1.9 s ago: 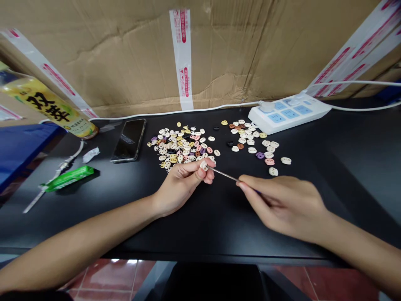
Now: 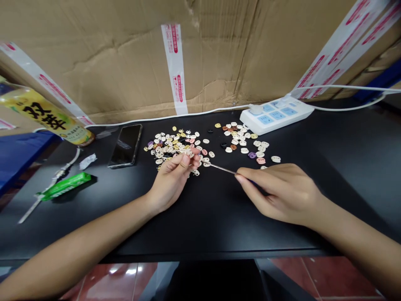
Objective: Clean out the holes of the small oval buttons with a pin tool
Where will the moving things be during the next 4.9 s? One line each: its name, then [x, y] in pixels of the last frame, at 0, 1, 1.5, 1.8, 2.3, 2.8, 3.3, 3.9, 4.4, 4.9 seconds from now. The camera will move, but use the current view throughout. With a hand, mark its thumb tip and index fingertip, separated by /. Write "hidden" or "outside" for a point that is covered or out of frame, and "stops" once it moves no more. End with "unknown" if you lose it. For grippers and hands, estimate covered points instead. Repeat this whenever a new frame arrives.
metal pin tool with blue handle: [233, 172] [225, 156] [226, 155] [222, 164] [234, 144] [280, 117] [271, 126] [233, 165] [233, 161] [247, 156]
small cream oval button: [189, 154] [215, 175] [219, 174] [213, 175] [213, 169] hidden hidden hidden hidden hidden
small cream oval button: hidden hidden hidden hidden hidden hidden hidden [226, 181] [219, 177] [209, 168]
left hand: [194, 157]/[201, 154] [212, 177]/[214, 176] [200, 167]/[197, 170] [188, 171]/[184, 176] [183, 156]/[179, 162] [244, 159]/[244, 156] [247, 165]/[245, 164] [230, 196]/[231, 177] [220, 184]/[219, 181] [212, 172]/[222, 167]
right hand: [243, 180]/[237, 177] [216, 178]/[219, 178] [218, 174]/[222, 176] [214, 175]/[216, 177] [228, 154]/[235, 164] [275, 123]/[269, 133] [266, 132]/[260, 142] [229, 182]/[228, 184] [229, 179]/[233, 185] [255, 173]/[242, 172]

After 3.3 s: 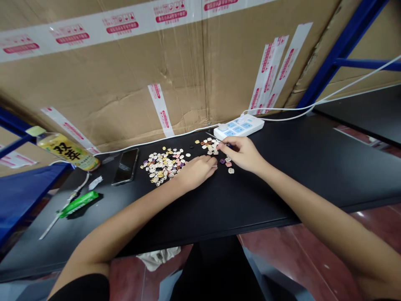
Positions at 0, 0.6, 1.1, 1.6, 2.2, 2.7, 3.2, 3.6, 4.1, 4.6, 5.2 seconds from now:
metal pin tool with blue handle: [221, 140] [200, 169] [201, 167] [205, 161] [207, 171] [207, 173] [204, 174] [206, 175] stops
small cream oval button: hidden [196, 181] [191, 178] [184, 173] [181, 170] [181, 170] [181, 170] [182, 171] stops
left hand: [216, 169]/[217, 169] [199, 190]/[198, 177] [191, 182]/[193, 181] [185, 175]/[193, 171] [181, 173]/[187, 168] [184, 174]/[188, 168] [184, 173]/[188, 169] [185, 174]/[190, 172] [189, 177]/[193, 176] stops
right hand: [218, 145]/[219, 152] [197, 180]/[200, 184] [198, 179]/[204, 184] [210, 171]/[204, 172] [211, 173]/[210, 175] [211, 175]/[214, 182] [214, 180]/[206, 177] [214, 181]/[206, 180] [215, 182]/[209, 182] [213, 181]/[208, 182] [211, 180]/[207, 179]

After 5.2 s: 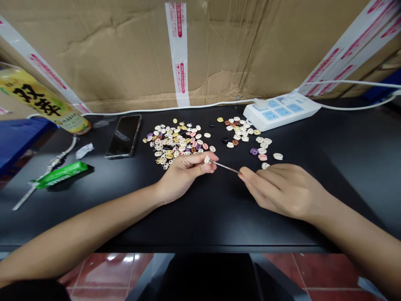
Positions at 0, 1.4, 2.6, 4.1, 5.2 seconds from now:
metal pin tool with blue handle: [237, 171] [235, 166] [236, 166] [211, 161] [223, 141]
small cream oval button: [207, 160] [208, 153] [205, 154] [193, 145] [210, 156]
left hand: [215, 167]/[218, 163] [209, 156]/[217, 162] [210, 156]/[218, 158] [199, 146]/[206, 150] [209, 162]/[210, 154]
right hand: [246, 177]/[241, 175] [242, 172]/[237, 173] [243, 172]/[241, 180] [222, 172]/[217, 166] [216, 158]/[217, 162]

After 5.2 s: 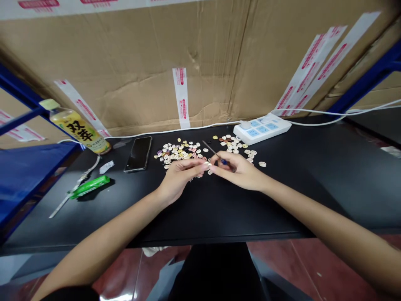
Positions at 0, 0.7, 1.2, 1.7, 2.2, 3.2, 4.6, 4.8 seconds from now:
metal pin tool with blue handle: [217, 154] [221, 161] [221, 154] [208, 146] [250, 138] [259, 139] [229, 161] [229, 164]
small cream oval button: [208, 165] [213, 171] hidden hidden hidden hidden hidden hidden
left hand: [208, 168]/[208, 163] [206, 168]/[204, 172] [196, 163]/[198, 164] [201, 178]/[201, 179] [211, 167]/[212, 167] [239, 146]/[239, 147] [219, 178]/[224, 167] [219, 181]/[223, 172]
right hand: [212, 166]/[214, 169] [214, 172]/[218, 175] [217, 163]/[220, 165] [209, 149]/[211, 152] [246, 142]/[244, 147] [254, 141]/[251, 146] [222, 173]/[222, 176] [221, 175]/[221, 178]

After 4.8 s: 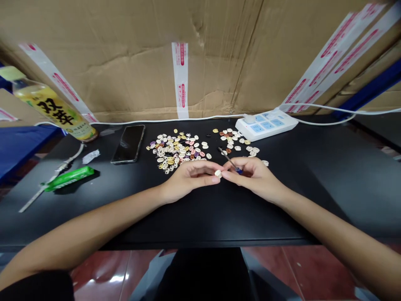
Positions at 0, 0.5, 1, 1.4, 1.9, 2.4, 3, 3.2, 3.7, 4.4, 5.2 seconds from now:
metal pin tool with blue handle: [231, 161] [239, 151] [240, 163] [237, 169] [236, 170] [236, 169] [230, 170] [230, 172] [226, 172] [228, 154] [227, 166]
small cream oval button: [218, 173] [213, 169] [207, 160] [208, 162] [208, 162] [208, 160] [207, 162] [207, 164] [204, 160] [211, 167] [218, 176]
left hand: [219, 180]/[224, 171] [217, 175]/[224, 170] [210, 165]/[217, 158] [211, 168]/[219, 161] [212, 170]/[216, 160] [211, 167]/[217, 159] [211, 168]/[216, 162] [211, 169]/[216, 166] [211, 166]/[215, 166] [216, 174]/[218, 162] [220, 178]/[219, 173]
right hand: [222, 174]/[221, 177] [241, 164]/[237, 167] [246, 171]/[238, 167] [243, 174]/[235, 173] [243, 176]/[237, 176] [244, 173]/[236, 169] [240, 177]/[232, 174] [241, 178]/[233, 174] [234, 179]/[227, 175] [232, 167]/[229, 168] [221, 177]/[221, 179]

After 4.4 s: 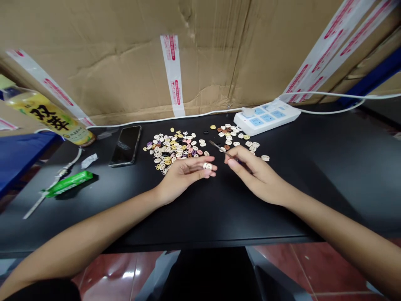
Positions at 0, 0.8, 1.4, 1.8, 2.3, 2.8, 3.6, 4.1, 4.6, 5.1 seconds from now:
metal pin tool with blue handle: [224, 151] [224, 164] [222, 168] [223, 171] [228, 159] [229, 161] [221, 160] [217, 162] stops
small cream oval button: [207, 166] [215, 176] [220, 177] [223, 178] [225, 174] [225, 174] [218, 176] [212, 177] stops
left hand: [212, 173]/[215, 160] [216, 177]/[216, 172] [203, 164]/[201, 163] [205, 174]/[208, 169] [200, 169]/[202, 166] [198, 169]/[200, 166] [202, 173]/[204, 171] [212, 180]/[211, 179] [214, 183]/[212, 183] [213, 183]/[211, 182]
right hand: [228, 165]/[226, 166] [217, 176]/[218, 178] [224, 172]/[225, 174] [225, 175]/[228, 177] [232, 164]/[234, 162] [234, 164]/[234, 164] [220, 181]/[216, 181] [219, 180]/[215, 181] [220, 182]/[215, 183] [220, 183]/[216, 184]

